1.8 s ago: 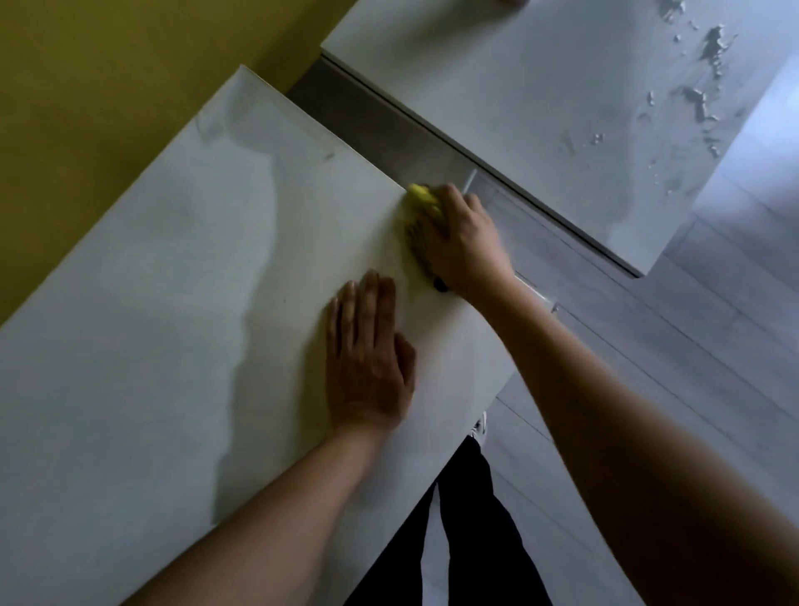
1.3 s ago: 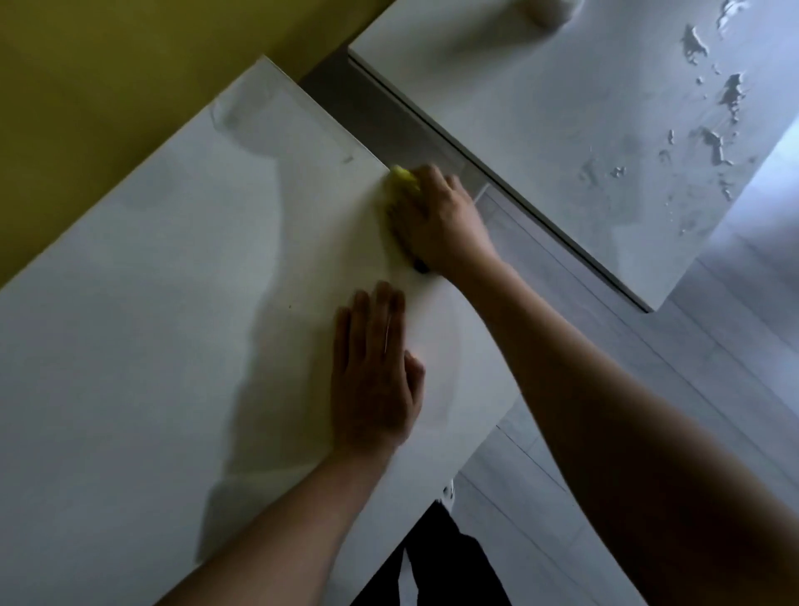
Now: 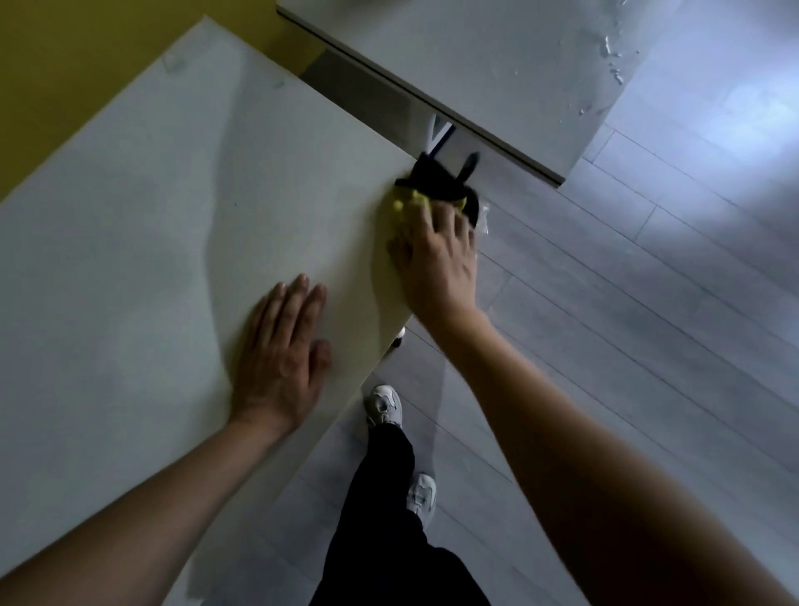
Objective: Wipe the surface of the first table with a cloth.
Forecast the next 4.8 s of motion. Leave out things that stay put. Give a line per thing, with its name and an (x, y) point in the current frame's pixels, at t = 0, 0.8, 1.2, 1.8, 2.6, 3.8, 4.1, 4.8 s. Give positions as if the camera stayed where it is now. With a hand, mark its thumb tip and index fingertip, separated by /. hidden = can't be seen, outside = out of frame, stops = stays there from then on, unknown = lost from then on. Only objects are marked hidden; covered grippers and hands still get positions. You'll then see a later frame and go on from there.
yellow-green cleaning cloth: (434, 195) (474, 208) (398, 325) (430, 275) (412, 289) (218, 564) (320, 413) (256, 502)
left hand: (321, 334)/(315, 286) (325, 332)/(316, 282) (324, 332)/(315, 283) (312, 334)/(315, 286) (178, 527)/(203, 467) (178, 522)/(202, 461) stops
right hand: (399, 245)/(418, 207) (460, 212)/(499, 207) (378, 332)/(414, 321) (419, 274)/(451, 273) (400, 288)/(428, 293) (189, 578)/(239, 554) (309, 416)/(348, 406) (238, 508)/(286, 490)

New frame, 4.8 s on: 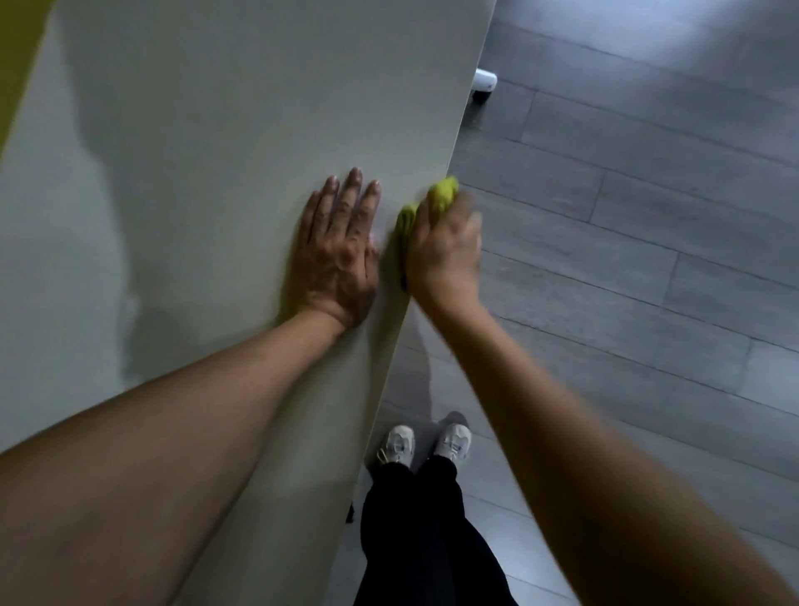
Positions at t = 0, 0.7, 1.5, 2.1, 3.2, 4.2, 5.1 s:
yellow-green cleaning cloth: (433, 204) (411, 290) (394, 331) (400, 293) (377, 367) (316, 569) outside
left hand: (370, 232)/(368, 179) (361, 246)/(358, 199) (299, 526)/(305, 464) (298, 523)/(303, 461) (287, 519)/(289, 462) outside outside
right hand: (425, 198)/(452, 195) (398, 298)/(427, 279) (386, 333)/(407, 325) (397, 293)/(421, 292) (372, 371)/(401, 357) (305, 584)/(341, 554) outside

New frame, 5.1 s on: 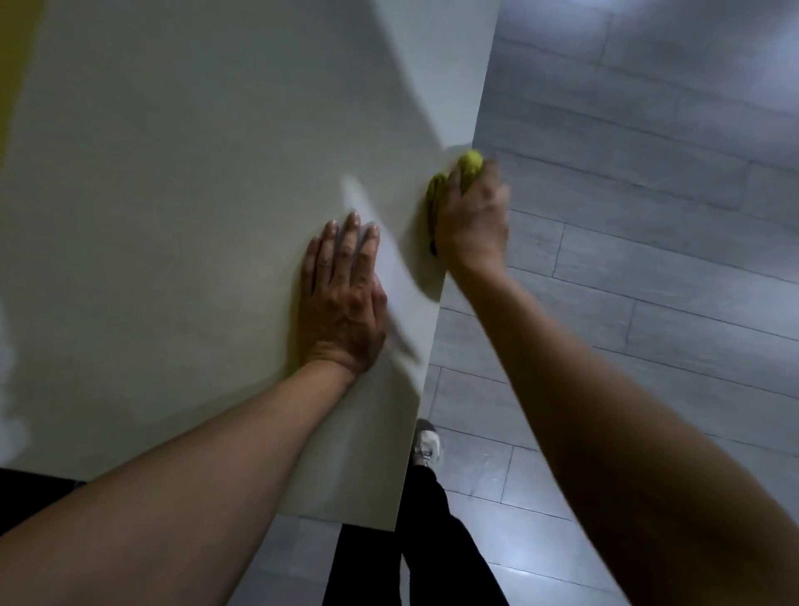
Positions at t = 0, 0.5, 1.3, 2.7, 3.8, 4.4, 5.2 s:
yellow-green cleaning cloth: (462, 175) (433, 319) (412, 427) (409, 425) (318, 367) (309, 367) (153, 485)
left hand: (367, 273)/(365, 224) (367, 275)/(363, 227) (363, 286)/(363, 237) (266, 457)/(270, 406) (298, 511)/(279, 452) (362, 474)/(277, 473) (359, 428)/(301, 472)
right hand: (459, 164)/(478, 169) (427, 323)/(445, 310) (406, 431)/(425, 420) (407, 432)/(433, 412) (317, 414)/(316, 345) (361, 401)/(288, 378) (188, 460)/(131, 507)

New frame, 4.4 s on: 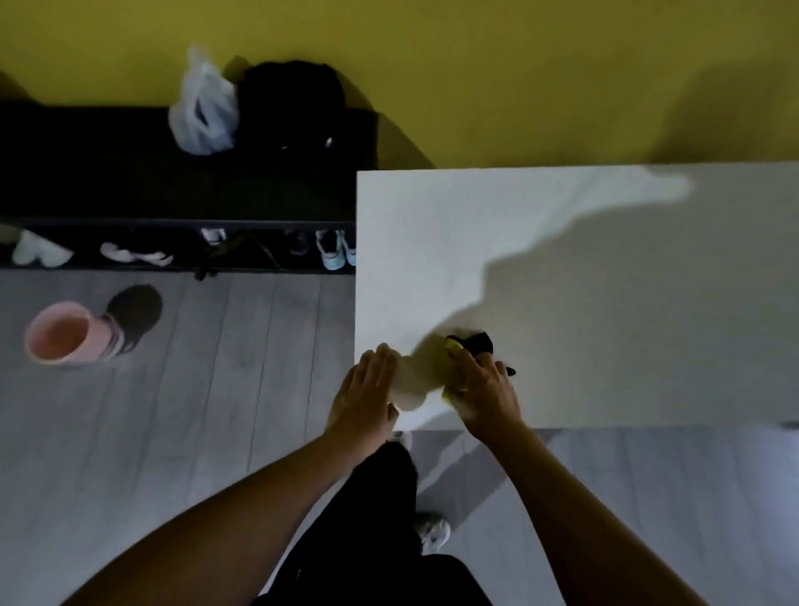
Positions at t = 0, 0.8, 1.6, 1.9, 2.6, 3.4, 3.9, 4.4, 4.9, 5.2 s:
yellow-green cleaning cloth: (462, 352) (383, 285) (367, 408) (361, 327) (363, 283) (356, 227) (356, 251) (356, 189) (361, 260) (356, 179)
left hand: (395, 401)/(390, 348) (417, 393)/(387, 361) (434, 371)/(405, 358) (430, 364)/(403, 351) (431, 364)/(404, 348) (432, 363)/(404, 350) (430, 286)/(402, 271) stops
right hand: (447, 389)/(452, 341) (397, 299)/(371, 278) (366, 418)/(348, 428) (360, 340)/(347, 343) (357, 292)/(349, 290) (351, 224)/(346, 217) (351, 248)/(344, 241) (352, 183)/(350, 175) (359, 258)/(343, 248) (357, 177)/(352, 161)

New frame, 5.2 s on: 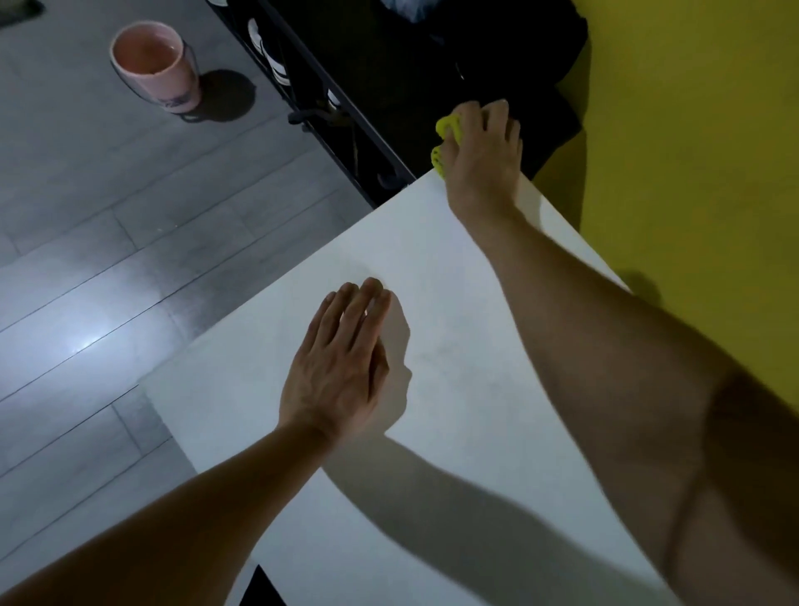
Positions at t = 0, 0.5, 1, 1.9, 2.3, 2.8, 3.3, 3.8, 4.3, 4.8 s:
yellow-green cleaning cloth: (446, 141) (516, 188) (480, 146) (544, 206) (593, 262) (575, 244) (509, 173) (695, 369) (711, 382) (638, 313)
left hand: (372, 339)/(376, 290) (453, 301)/(452, 246) (451, 299)/(452, 245) (453, 300)/(454, 245) (451, 299)/(453, 242) (453, 298)/(456, 243) (455, 293)/(453, 241) (460, 297)/(456, 244) (552, 417)/(577, 366) (607, 460)/(619, 402)
right hand: (449, 139)/(464, 116) (519, 186)/(534, 161) (482, 141)/(494, 127) (546, 205)/(564, 192) (600, 256)/(617, 250) (581, 242)/(600, 230) (512, 171)/(534, 156) (706, 369)/(714, 363) (727, 386)/(728, 380) (649, 312)/(667, 296)

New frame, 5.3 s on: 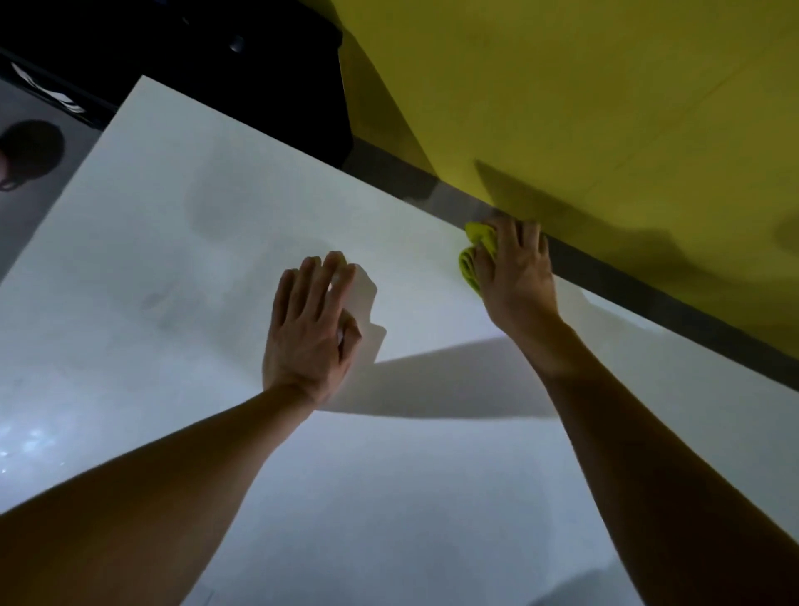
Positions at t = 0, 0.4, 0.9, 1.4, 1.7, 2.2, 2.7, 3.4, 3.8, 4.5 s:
yellow-green cleaning cloth: (477, 252) (358, 193) (510, 263) (517, 269) (629, 322) (513, 267) (626, 316) (681, 333) (523, 270) (578, 295)
left hand: (346, 316)/(345, 264) (346, 316)/(343, 263) (348, 316)/(346, 264) (349, 320)/(345, 273) (507, 362)/(507, 310) stops
right hand: (480, 249)/(493, 230) (359, 194)/(374, 171) (511, 260)/(528, 248) (518, 268)/(534, 251) (636, 323)/(640, 312) (514, 269)/(532, 242) (631, 313)/(636, 301) (689, 331)/(697, 323) (525, 272)/(545, 249) (581, 295)/(601, 272)

